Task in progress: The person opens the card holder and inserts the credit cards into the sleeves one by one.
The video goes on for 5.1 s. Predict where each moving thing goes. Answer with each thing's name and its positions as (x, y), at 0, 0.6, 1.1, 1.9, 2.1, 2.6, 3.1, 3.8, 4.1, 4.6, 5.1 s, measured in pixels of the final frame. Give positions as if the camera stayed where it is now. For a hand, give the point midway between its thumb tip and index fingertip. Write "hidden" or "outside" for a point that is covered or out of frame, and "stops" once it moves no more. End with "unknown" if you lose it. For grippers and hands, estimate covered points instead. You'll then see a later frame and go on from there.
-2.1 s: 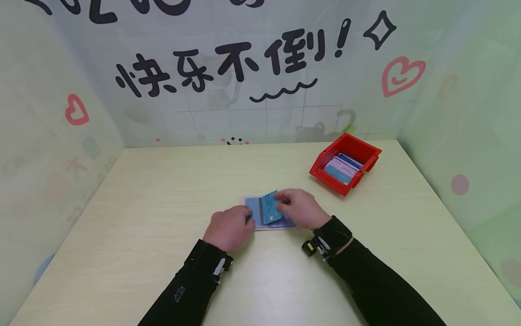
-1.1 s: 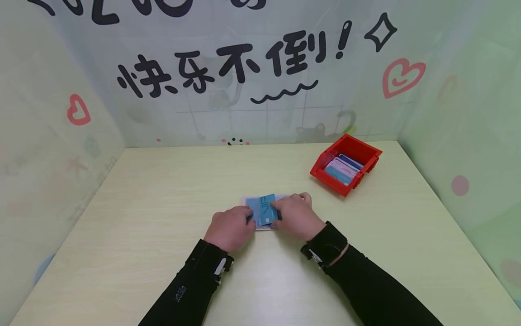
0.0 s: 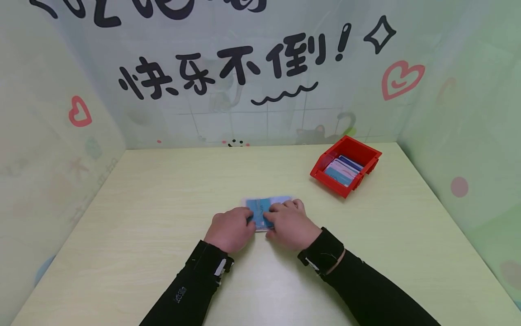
left hand: (248, 224) (251, 219) (249, 223) (252, 215) (251, 214) (248, 203) stops
right hand: (261, 223) (258, 225) (262, 226) (259, 224) (259, 224) (286, 186) (327, 166) (330, 171) (333, 176) stops

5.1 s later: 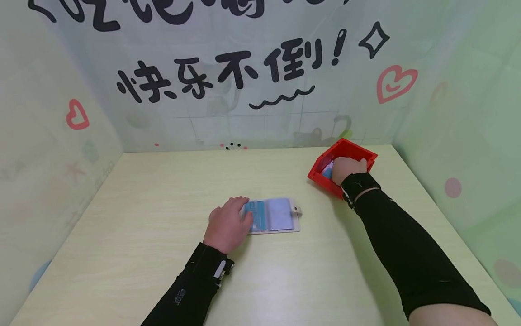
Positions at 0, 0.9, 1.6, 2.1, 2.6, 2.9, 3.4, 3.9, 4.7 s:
blue credit card: (327, 174) (327, 173) (328, 173) (333, 175) (337, 172) (340, 165) (331, 159) (284, 180) (265, 195)
left hand: (247, 204) (247, 205) (247, 205) (247, 206) (247, 206) (248, 205) (248, 205) (254, 202) (252, 195)
right hand: (331, 180) (331, 178) (331, 178) (331, 173) (334, 168) (336, 162) (330, 152) (289, 171) (271, 195)

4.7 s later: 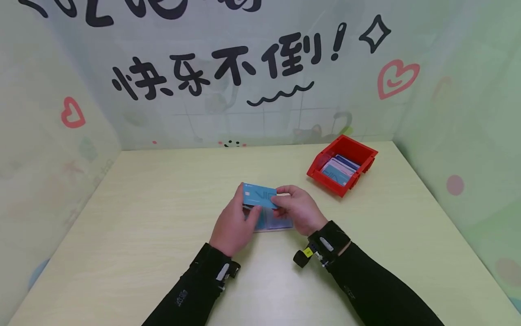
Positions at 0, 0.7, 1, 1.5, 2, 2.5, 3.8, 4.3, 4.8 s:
blue credit card: (260, 197) (256, 191) (256, 198) (258, 206) (258, 210) (260, 210) (263, 211) stops
left hand: (250, 194) (245, 184) (243, 185) (248, 197) (250, 200) (251, 201) (255, 204) (257, 209) (260, 210)
right hand: (269, 194) (275, 194) (284, 189) (281, 204) (281, 207) stops

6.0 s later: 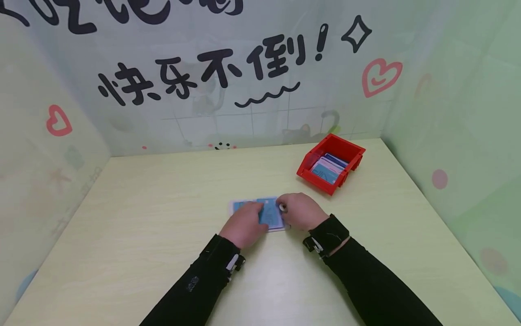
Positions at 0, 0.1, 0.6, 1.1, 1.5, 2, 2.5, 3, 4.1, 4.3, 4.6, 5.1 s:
blue credit card: (269, 213) (269, 213) (271, 213) (272, 212) (270, 207) (262, 205) (253, 204) (250, 211) (248, 214) stops
left hand: (262, 213) (263, 213) (267, 213) (270, 212) (271, 209) (263, 206) (248, 200) (243, 204) (237, 211) stops
right hand: (275, 206) (275, 206) (274, 206) (273, 205) (272, 202) (273, 208) (272, 212) (272, 212) (271, 213) (271, 213) (271, 210) (294, 180)

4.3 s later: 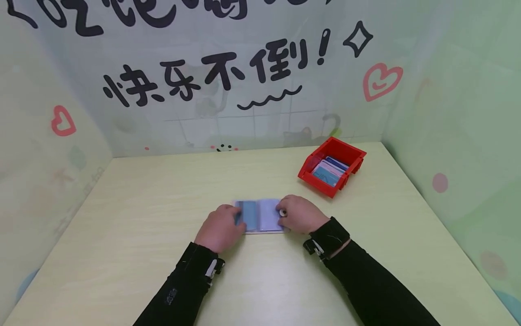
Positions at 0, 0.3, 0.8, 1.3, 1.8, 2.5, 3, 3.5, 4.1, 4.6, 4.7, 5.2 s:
blue credit card: (326, 177) (326, 177) (326, 177) (326, 177) (326, 177) (326, 177) (326, 177) (326, 177) (316, 171) (319, 168) (319, 167) (307, 168)
right hand: (273, 215) (273, 211) (295, 182) (316, 170) (321, 176) (322, 179) (322, 179) (322, 178) (322, 172) (320, 165) (321, 163) (308, 159)

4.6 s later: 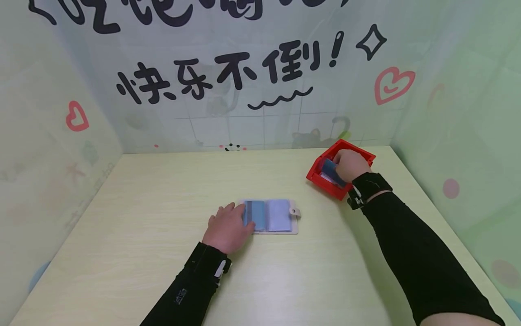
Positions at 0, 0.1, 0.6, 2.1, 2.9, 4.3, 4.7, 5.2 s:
blue credit card: (331, 169) (332, 169) (322, 169) (273, 212) (272, 211) (260, 215) stops
right hand: (329, 167) (330, 165) (318, 160) (269, 204) (270, 212) (261, 221) (259, 224) (258, 231)

